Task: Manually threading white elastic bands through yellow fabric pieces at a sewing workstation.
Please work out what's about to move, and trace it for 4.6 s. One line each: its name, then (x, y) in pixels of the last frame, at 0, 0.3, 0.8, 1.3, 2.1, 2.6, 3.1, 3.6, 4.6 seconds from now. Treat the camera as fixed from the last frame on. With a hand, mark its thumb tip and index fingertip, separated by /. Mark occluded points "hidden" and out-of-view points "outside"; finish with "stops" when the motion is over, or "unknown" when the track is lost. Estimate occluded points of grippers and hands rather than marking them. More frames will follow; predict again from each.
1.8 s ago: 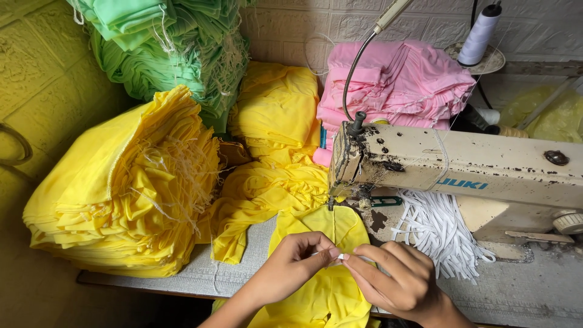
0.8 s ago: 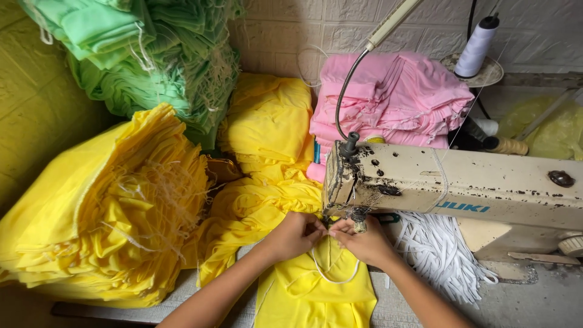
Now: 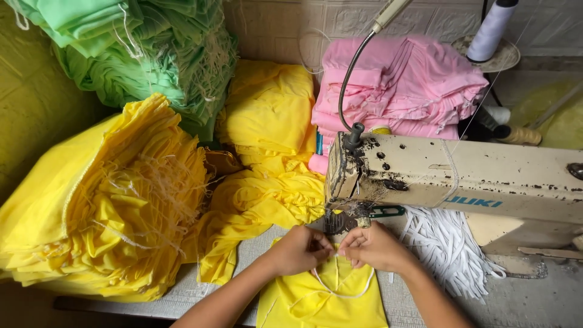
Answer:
white elastic band loop: (343, 278) (342, 277) (341, 275) (336, 269) (328, 241) (328, 240) (349, 231) stops
yellow fabric piece: (323, 292) (322, 294) (321, 297) (322, 293) (316, 281) stops
left hand: (331, 253)/(332, 254) (329, 251)/(330, 251) (325, 254)/(334, 245) (326, 244)/(328, 239) (316, 222)/(312, 222) (317, 219)/(315, 219) (362, 255)/(333, 215) (365, 261)/(335, 217) (362, 267)/(336, 218)
right hand: (346, 254)/(342, 252) (345, 253)/(342, 249) (347, 256)/(343, 254) (338, 245)/(336, 246) (353, 235)/(337, 226) (352, 237)/(332, 223) (491, 250)/(487, 240) (524, 292)/(524, 262) (510, 292)/(549, 256)

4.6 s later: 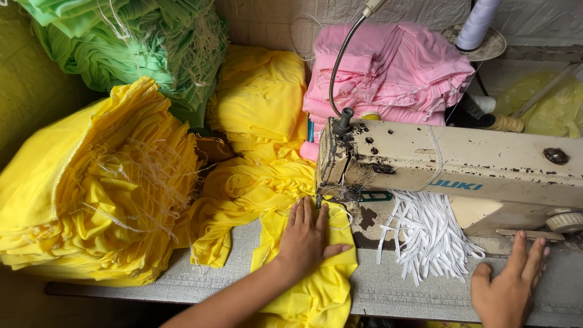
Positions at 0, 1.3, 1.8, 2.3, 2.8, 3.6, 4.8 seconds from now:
white elastic band loop: (341, 215) (299, 214) (304, 246) stops
yellow fabric piece: (305, 262) (260, 237) (265, 260) (265, 260) (265, 260) (265, 260) (272, 282)
green thread snips: (374, 196) hidden hidden hidden hidden (314, 301) (378, 231)
left hand: (349, 248)/(326, 203) (282, 226)/(316, 213) (310, 186)/(307, 173) (312, 173)/(316, 162) (308, 185)/(298, 180) (249, 258)/(239, 283) outside/(249, 289)
right hand: (487, 269)/(523, 235) (374, 203)/(369, 208) (347, 231)/(345, 200) (349, 240)/(335, 201) (343, 229)/(337, 198) (305, 282)/(296, 294) (360, 239)/(384, 208)

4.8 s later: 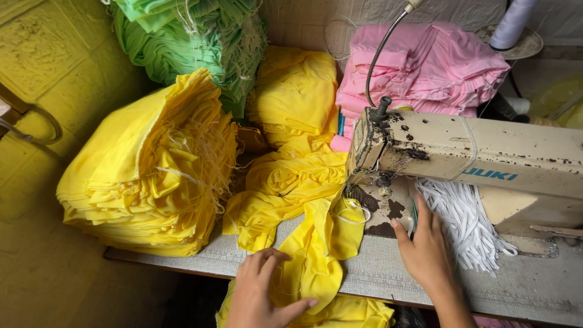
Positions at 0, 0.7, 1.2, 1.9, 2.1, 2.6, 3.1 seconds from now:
white elastic band loop: (355, 213) (355, 213) (359, 222) (368, 228) (367, 227) (364, 236) (361, 247)
yellow fabric piece: (314, 251) (316, 238) (321, 242) (332, 258) (333, 251) (333, 264) (327, 253)
green thread snips: (413, 215) (418, 202) stops
left hand: (317, 302)/(290, 259) (311, 221)/(327, 200) (337, 218)/(347, 207) (348, 228)/(344, 219) (343, 220)/(350, 205) (346, 244)/(327, 239) (365, 316)/(351, 299)
right hand: (395, 222)/(419, 194) (301, 327)/(289, 296) (394, 258)/(392, 252) (351, 322)/(360, 310) (393, 274)/(392, 264) (358, 318)/(366, 312) (407, 302)/(396, 296)

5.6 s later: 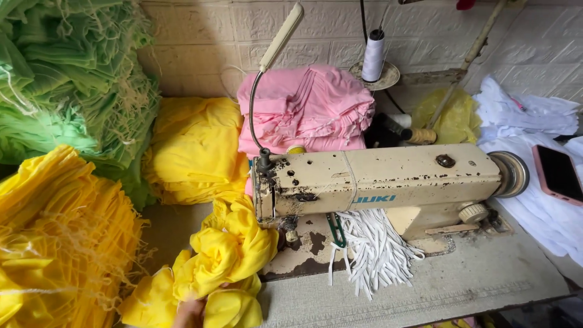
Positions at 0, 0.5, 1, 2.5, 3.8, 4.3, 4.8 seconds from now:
yellow fabric piece: (232, 308) (232, 308) (232, 308) (213, 317) hidden (221, 316) outside
crumpled bunch of sewn yellow pieces: hidden hidden (219, 257) (194, 224) hidden hidden hidden

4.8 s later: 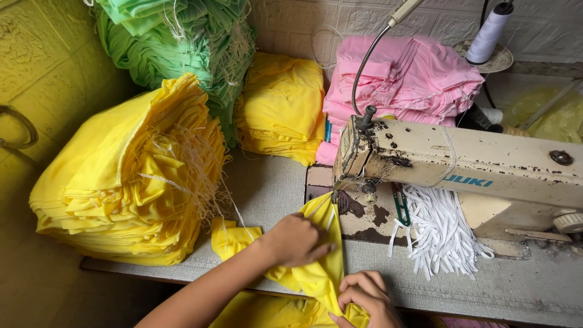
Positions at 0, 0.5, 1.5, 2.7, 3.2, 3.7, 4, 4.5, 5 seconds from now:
white elastic band loop: (330, 219) (339, 243) (328, 244) (323, 207) (330, 213) (339, 219) (339, 245) (337, 263) hidden
yellow fabric piece: (305, 257) (307, 255) (293, 251) (295, 210) (294, 214) (298, 226) (300, 247) (293, 253) (295, 234)
left hand: (335, 249)/(308, 252) (350, 318)/(333, 300) outside/(319, 312) (321, 244)/(335, 218) (331, 223)/(300, 200) (336, 303)/(325, 281) (330, 310)/(334, 297) outside/(330, 317) (330, 310)/(312, 290)
right hand: (331, 314)/(345, 312) outside outside (336, 254)/(337, 252) (334, 228)/(336, 234) (351, 312)/(345, 315) (356, 310)/(360, 311) (344, 325)/outside (333, 316)/(337, 315)

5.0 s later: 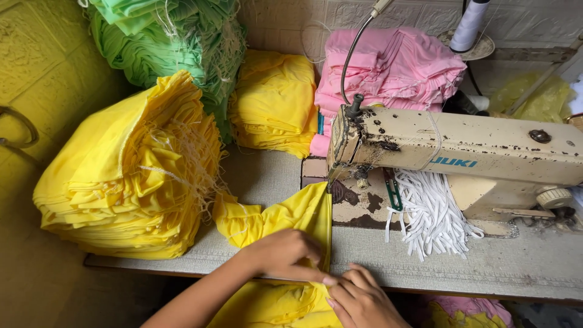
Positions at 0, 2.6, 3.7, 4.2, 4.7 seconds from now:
yellow fabric piece: (291, 223) (286, 200) (294, 223) (301, 231) (299, 228)
right hand: (330, 297)/(334, 297) (327, 225)/(325, 222) (323, 245)/(317, 233) (323, 320)/(325, 316) (337, 324)/(331, 321)

